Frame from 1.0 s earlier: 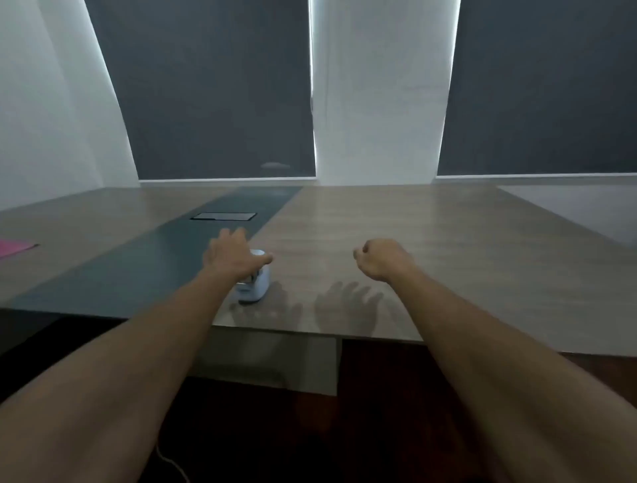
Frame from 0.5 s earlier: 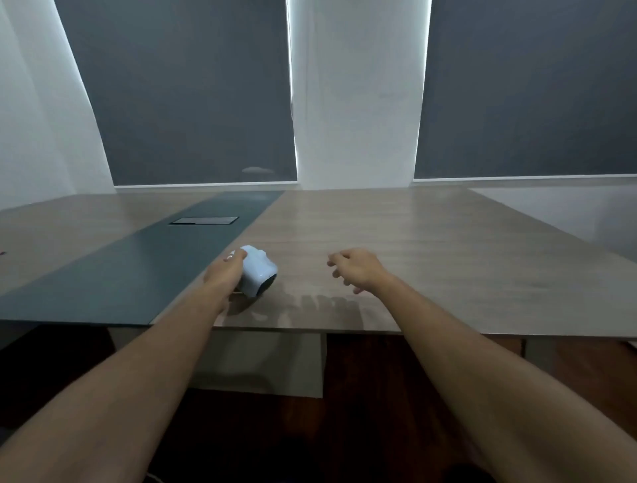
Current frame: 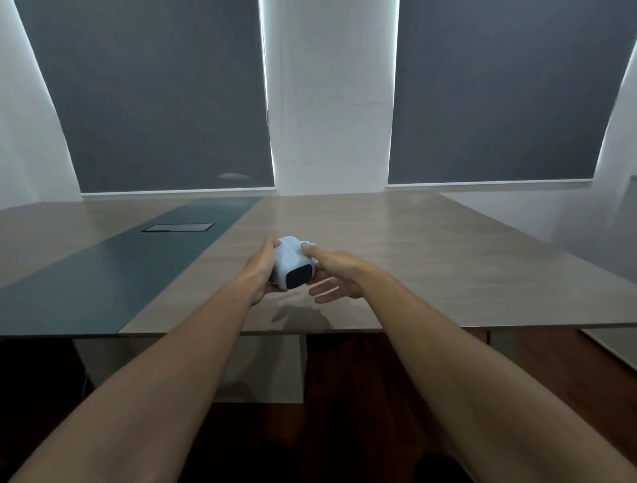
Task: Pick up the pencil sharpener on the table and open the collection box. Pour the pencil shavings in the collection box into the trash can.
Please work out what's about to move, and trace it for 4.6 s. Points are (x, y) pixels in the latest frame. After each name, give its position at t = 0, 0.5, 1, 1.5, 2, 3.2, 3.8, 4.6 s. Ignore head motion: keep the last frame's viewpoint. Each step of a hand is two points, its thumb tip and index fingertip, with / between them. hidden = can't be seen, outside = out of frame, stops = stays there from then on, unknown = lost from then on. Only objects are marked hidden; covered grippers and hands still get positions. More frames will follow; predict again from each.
light blue pencil sharpener: (293, 263) (312, 254) (311, 266) (311, 277) stops
translucent shavings collection box: hidden (342, 254) (362, 268) (384, 260) (560, 284) outside outside outside
left hand: (277, 242)/(288, 251) (298, 234)/(305, 237) (318, 260)/(301, 246) (336, 248)/(313, 231) (525, 268)/(511, 271) outside outside outside
right hand: (301, 246)/(304, 275) (345, 241)/(345, 257) (370, 263)/(375, 262) (394, 260)/(400, 255) (576, 287)/(583, 279) outside outside outside

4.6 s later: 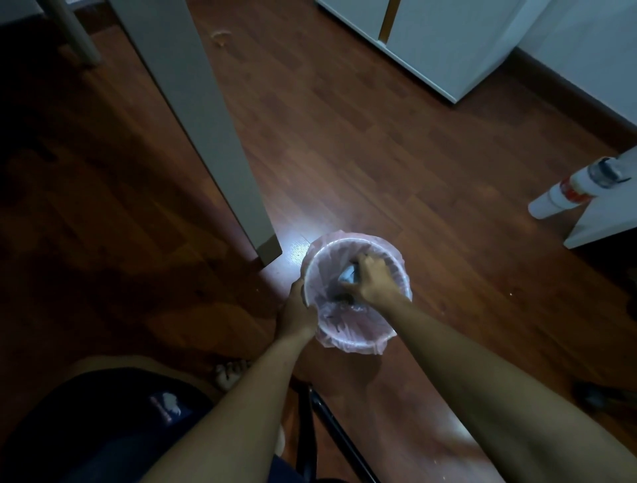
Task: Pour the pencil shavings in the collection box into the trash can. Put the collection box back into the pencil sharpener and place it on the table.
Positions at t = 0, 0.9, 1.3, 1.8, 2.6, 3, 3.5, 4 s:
translucent shavings collection box: (350, 276) (369, 241) hidden hidden hidden hidden hidden hidden
left hand: (316, 299)/(315, 278) (291, 236)/(273, 245) unknown
right hand: (336, 286)/(350, 268) (321, 227)/(367, 237) unknown

